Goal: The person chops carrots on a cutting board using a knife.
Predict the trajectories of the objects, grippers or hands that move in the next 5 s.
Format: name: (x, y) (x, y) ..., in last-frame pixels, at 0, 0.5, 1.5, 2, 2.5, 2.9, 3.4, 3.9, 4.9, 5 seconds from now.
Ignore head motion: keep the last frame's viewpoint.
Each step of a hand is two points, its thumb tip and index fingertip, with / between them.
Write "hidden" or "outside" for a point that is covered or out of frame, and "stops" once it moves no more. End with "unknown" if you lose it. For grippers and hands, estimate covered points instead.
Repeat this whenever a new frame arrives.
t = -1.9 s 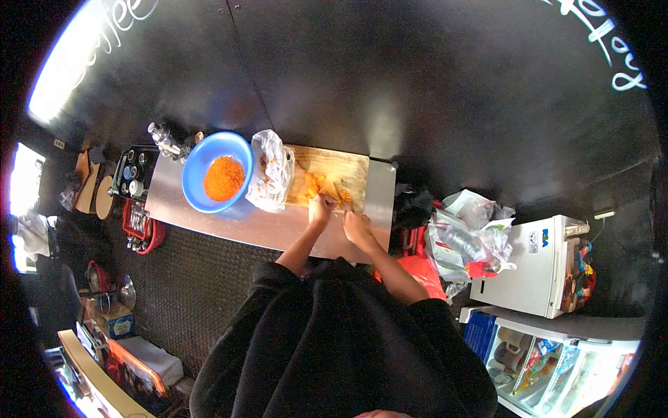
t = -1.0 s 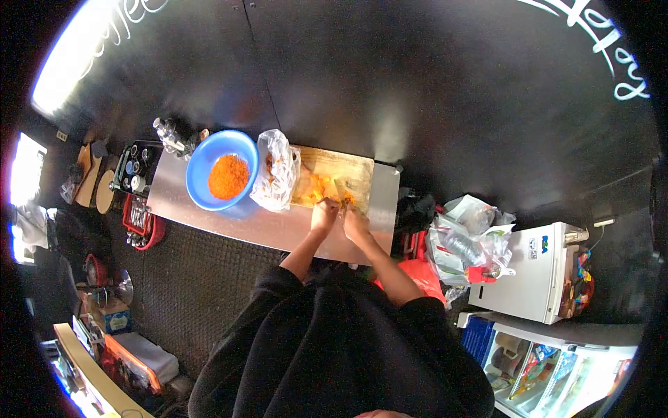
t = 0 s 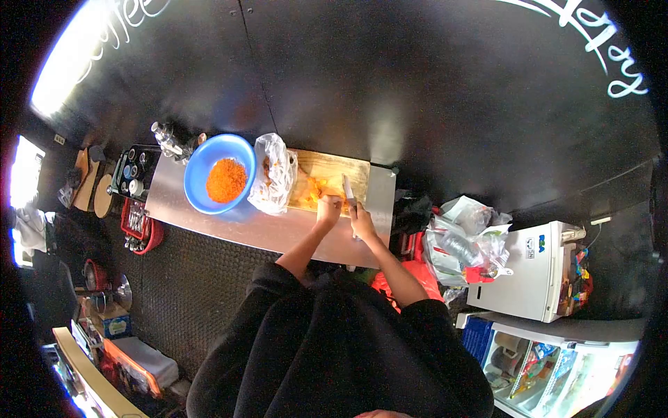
black-handled kitchen knife: (351, 198) (351, 202) (357, 194) (354, 192) (352, 198) (352, 197) (351, 206) (356, 210) (347, 207) (343, 207)
left hand: (341, 201)/(341, 200) (337, 199)/(338, 196) (348, 195)/(346, 194) (341, 194)/(341, 196) (346, 202)/(349, 196) (341, 196)/(341, 191) (342, 188)/(337, 186) (332, 188)/(334, 183) (311, 197)/(312, 193) (310, 196)/(311, 192)
right hand: (350, 207)/(354, 205) (353, 206)/(351, 214) (359, 201)/(358, 209) (357, 200)/(356, 208) (358, 202)/(353, 211) (355, 206)/(354, 209) (361, 213)/(363, 205) (367, 222)/(368, 214) (352, 222)/(356, 219) (347, 222)/(352, 219)

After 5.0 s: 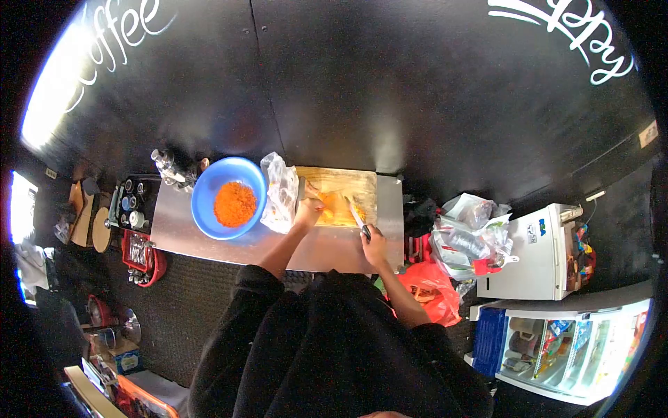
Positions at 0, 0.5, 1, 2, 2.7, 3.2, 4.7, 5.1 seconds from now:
black-handled kitchen knife: (358, 218) (346, 223) (341, 227) (352, 221) (349, 219) (348, 213) (343, 210) (345, 208)
bunch of carrot strips: hidden (322, 209) (321, 207) (342, 218) (340, 218) (339, 217) stops
left hand: (323, 212)/(324, 208) (321, 210)/(318, 205) (321, 213)/(319, 205) (342, 220)/(342, 215) stops
right hand: (363, 233)/(368, 229) (350, 236)/(355, 230) (345, 242)/(350, 235) (355, 237)/(361, 232) (348, 234)/(355, 228) (349, 230)/(356, 223) (343, 228)/(352, 217) (344, 229)/(351, 221)

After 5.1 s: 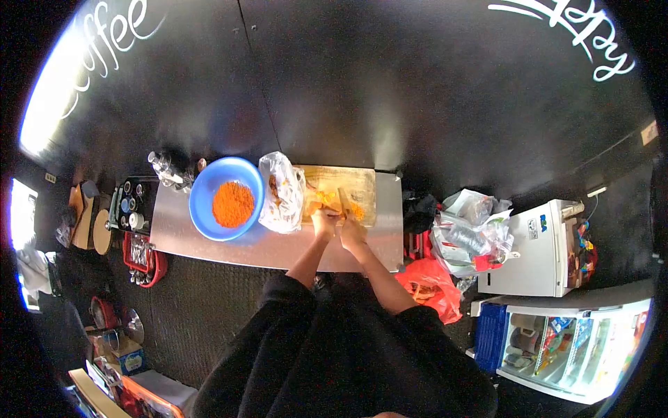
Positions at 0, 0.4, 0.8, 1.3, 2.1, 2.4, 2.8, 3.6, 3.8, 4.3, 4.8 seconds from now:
black-handled kitchen knife: (343, 206) (341, 212) (339, 212) (339, 212) (348, 204) (349, 205) (356, 212) (359, 214) stops
left hand: (339, 216)/(338, 213) (338, 215)/(337, 213) (337, 216)/(336, 213) (335, 216)/(336, 214) (337, 216)/(337, 213) (346, 214)/(345, 212) (345, 211)/(343, 211) (341, 199)/(340, 198) (353, 209)/(352, 209) (354, 207)/(355, 205) (347, 206)/(352, 200)
right hand: (343, 228)/(350, 219) (339, 232)/(345, 227) (340, 228)/(348, 219) (338, 228)/(346, 219) (349, 224)/(356, 217) (351, 223)/(358, 216) (354, 228)/(361, 220) (367, 220)/(369, 210) (368, 220)/(368, 209) (370, 225)/(371, 213) (374, 228)/(373, 220)

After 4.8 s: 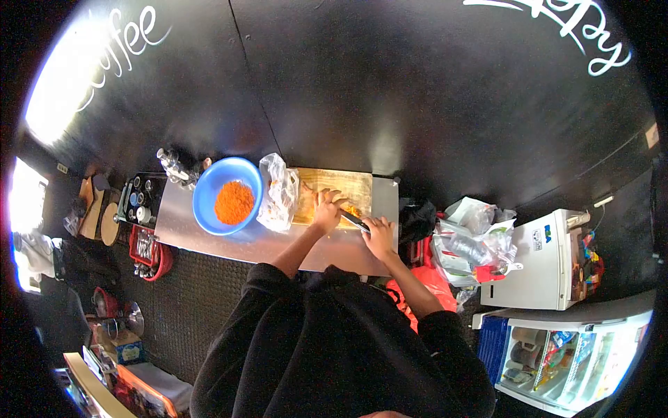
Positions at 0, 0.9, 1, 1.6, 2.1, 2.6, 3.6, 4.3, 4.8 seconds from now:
black-handled kitchen knife: (352, 218) (357, 218) (353, 221) (344, 227) (355, 200) (351, 195) (342, 192) stops
bunch of carrot strips: hidden hidden hidden (311, 205) (338, 209) (336, 211) (334, 209) (335, 212) (336, 216)
left hand: (340, 208)/(346, 201) (308, 205)/(307, 196) (312, 213)/(310, 203) (308, 201)/(310, 198) (334, 209)/(337, 205) (313, 198)/(316, 195) (331, 206)/(330, 203) (332, 215)/(334, 208) (333, 217)/(334, 211)
right hand: (365, 230)/(365, 221) (362, 231)/(366, 224) (357, 232)/(361, 226) (353, 239)/(358, 231) (350, 212)/(350, 216) (344, 213)/(347, 213) (337, 211)/(340, 212) (340, 213)/(341, 216) (340, 214)/(345, 216)

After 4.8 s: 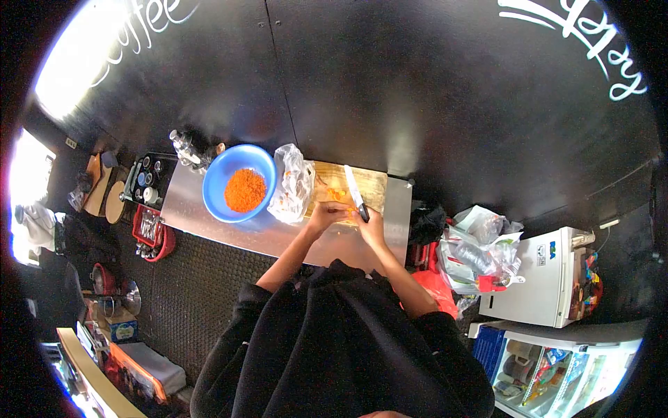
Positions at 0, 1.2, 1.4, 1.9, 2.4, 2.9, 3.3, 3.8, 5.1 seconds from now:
black-handled kitchen knife: (356, 194) (359, 216) (359, 215) (355, 214) (353, 213) (352, 213) (350, 208) (349, 215) (361, 209)
right hand: (354, 211)/(359, 214) (359, 231)/(365, 230) (358, 231)/(365, 228) (353, 231)/(360, 228) (351, 235)/(358, 230) (352, 233)/(357, 227) (351, 226)/(358, 220) (347, 231)/(354, 223) (361, 224)/(370, 221)

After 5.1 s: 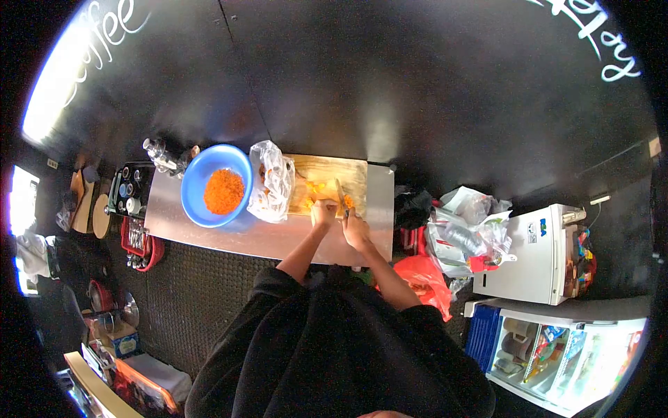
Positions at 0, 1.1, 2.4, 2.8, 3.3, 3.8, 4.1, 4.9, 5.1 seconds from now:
black-handled kitchen knife: (342, 201) (355, 212) (340, 205) (338, 208) (338, 211) (340, 204) (339, 201) (338, 198) (338, 205)
bunch of carrot strips: (335, 208) hidden hidden hidden (310, 197) (332, 206) stops
left hand: (334, 206)/(334, 205) (353, 210)/(353, 206) (312, 206)/(310, 197) (311, 204)/(308, 197) (309, 201)/(309, 197) (335, 206)/(335, 204) stops
right hand: (344, 216)/(352, 213) (367, 220)/(368, 210) (345, 220)/(352, 216) (343, 222)/(350, 218) (341, 223)/(348, 217) (344, 222)/(351, 217) (341, 218)/(348, 215) stops

